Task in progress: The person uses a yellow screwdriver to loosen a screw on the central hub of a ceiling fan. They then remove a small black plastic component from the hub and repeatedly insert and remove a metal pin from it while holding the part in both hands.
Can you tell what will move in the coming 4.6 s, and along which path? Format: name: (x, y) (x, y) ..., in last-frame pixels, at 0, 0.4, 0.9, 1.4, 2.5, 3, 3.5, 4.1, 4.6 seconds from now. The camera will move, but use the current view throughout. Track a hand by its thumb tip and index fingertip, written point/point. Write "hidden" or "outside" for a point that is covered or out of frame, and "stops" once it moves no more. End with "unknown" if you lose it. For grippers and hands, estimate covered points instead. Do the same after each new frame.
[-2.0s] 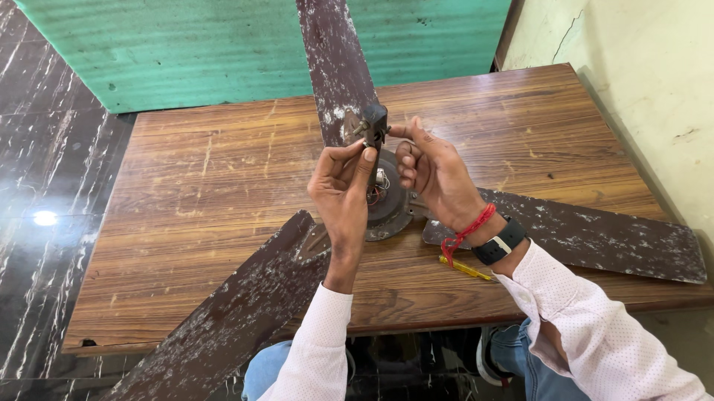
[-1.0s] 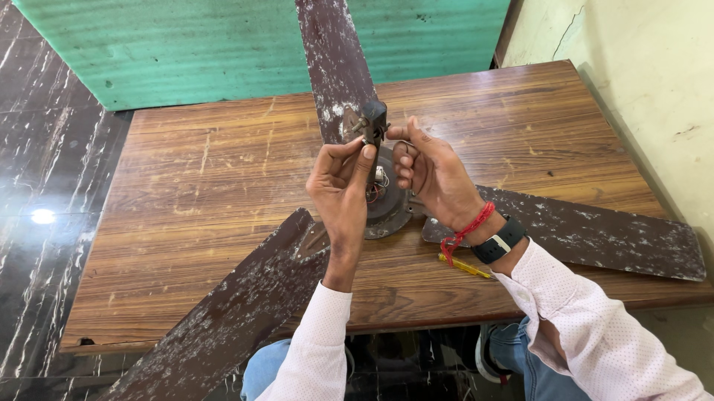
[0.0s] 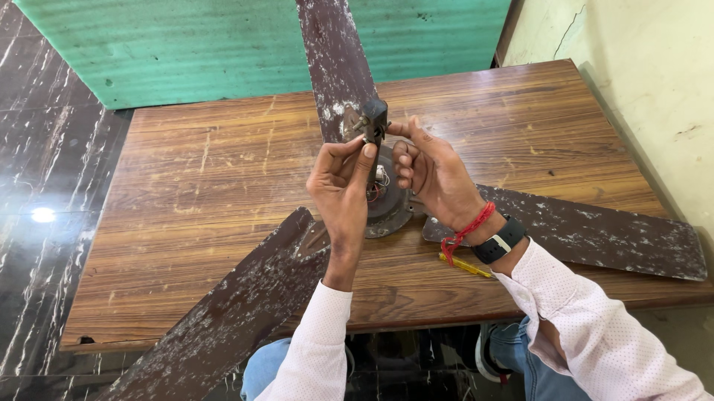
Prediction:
right hand: (420, 119)/(388, 132) (420, 117)/(387, 134) (418, 119)/(386, 133) (404, 128)/(390, 121) (389, 129)/(382, 123) (387, 132)/(383, 122) (386, 134)/(385, 119) (385, 132)/(382, 122) (388, 124)/(383, 121)

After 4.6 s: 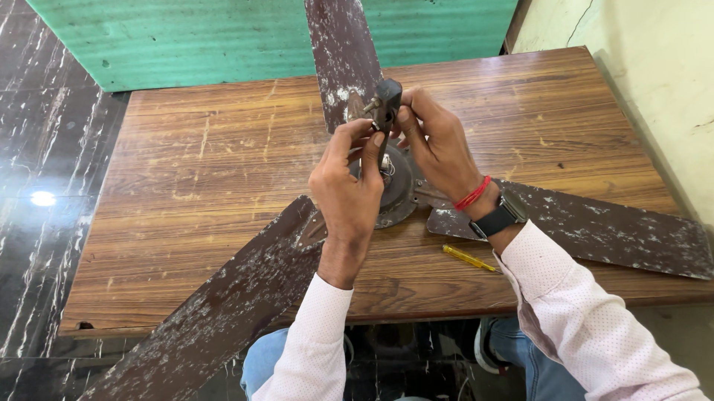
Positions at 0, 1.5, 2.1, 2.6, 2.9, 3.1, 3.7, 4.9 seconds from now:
left hand: (378, 133)/(371, 122) (374, 133)/(367, 123) (374, 132)/(368, 122) (369, 135)/(361, 122) (370, 134)/(360, 119) (372, 134)/(364, 124) (370, 133)/(366, 128) (373, 133)/(385, 127)

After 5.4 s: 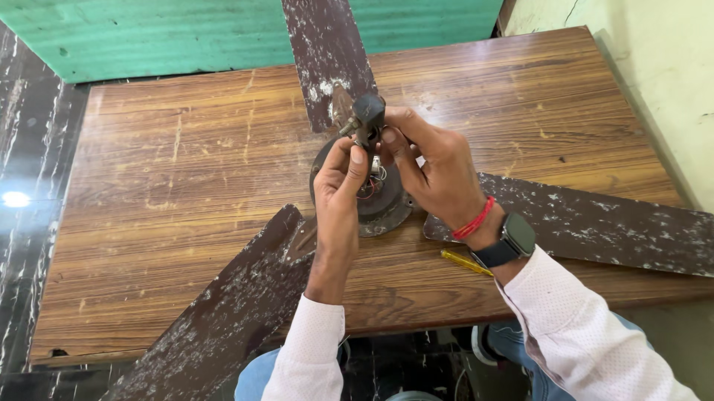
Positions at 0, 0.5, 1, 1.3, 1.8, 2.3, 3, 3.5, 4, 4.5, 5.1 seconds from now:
fan downrod with black shackle: (368, 117) (373, 120) (369, 123) (372, 123) (380, 115) (379, 118) (381, 115) (385, 103) (370, 138) (372, 140) (360, 138)
left hand: (359, 150)/(371, 141) (361, 154)/(368, 145) (363, 155)/(353, 138) (365, 154)/(355, 140) (367, 153)/(356, 134) (363, 153)/(355, 139) (366, 152)/(361, 137) (369, 155)/(371, 159) (368, 164)/(365, 152) (370, 189)/(365, 156) (362, 207)/(353, 164)
right hand: (386, 132)/(374, 115) (393, 140)/(381, 124) (391, 135)/(383, 118) (392, 133)/(383, 123) (389, 129)/(383, 123) (390, 127)/(383, 117) (381, 158)/(396, 103) (386, 199)/(381, 137) (422, 248)/(428, 233) (457, 276)/(457, 260) (458, 277)/(454, 257)

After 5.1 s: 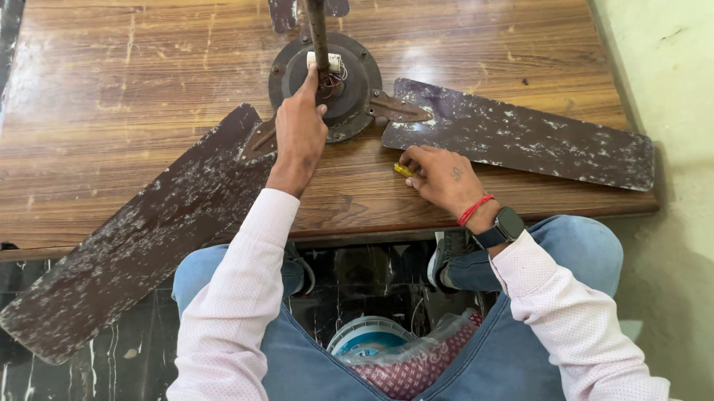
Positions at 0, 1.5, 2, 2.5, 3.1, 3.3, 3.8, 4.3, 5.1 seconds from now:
fan downrod with black shackle: (318, 29) hidden hidden hidden outside outside outside outside outside
right hand: (407, 181)/(405, 161) (378, 288)/(374, 284) (413, 250)/(418, 249) (342, 331)/(350, 320) (397, 164)/(391, 136) (411, 161)/(402, 139) (397, 166)/(386, 144) (354, 110)/(355, 93) outside

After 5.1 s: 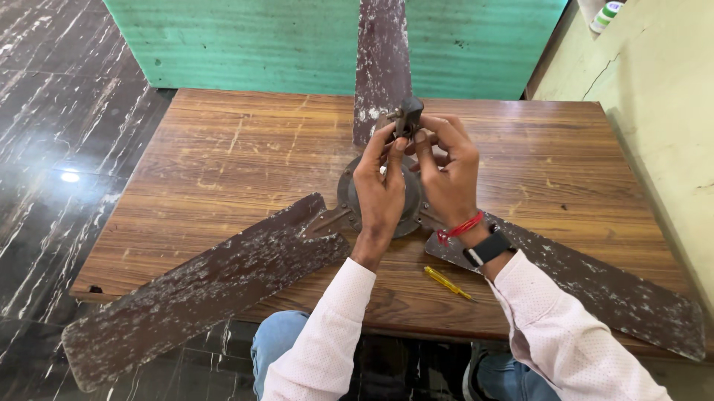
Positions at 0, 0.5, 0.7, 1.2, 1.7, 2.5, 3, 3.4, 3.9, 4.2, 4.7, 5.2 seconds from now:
left hand: (403, 141)/(401, 124) (403, 142)/(394, 123) (399, 143)/(395, 126) (397, 146)/(398, 132) (397, 144)/(396, 132) (395, 144)/(394, 132) (396, 144)/(394, 134) (395, 143)/(394, 135) (397, 144)/(395, 136) (397, 144)/(394, 137) (397, 144)/(393, 131) (401, 143)/(397, 130)

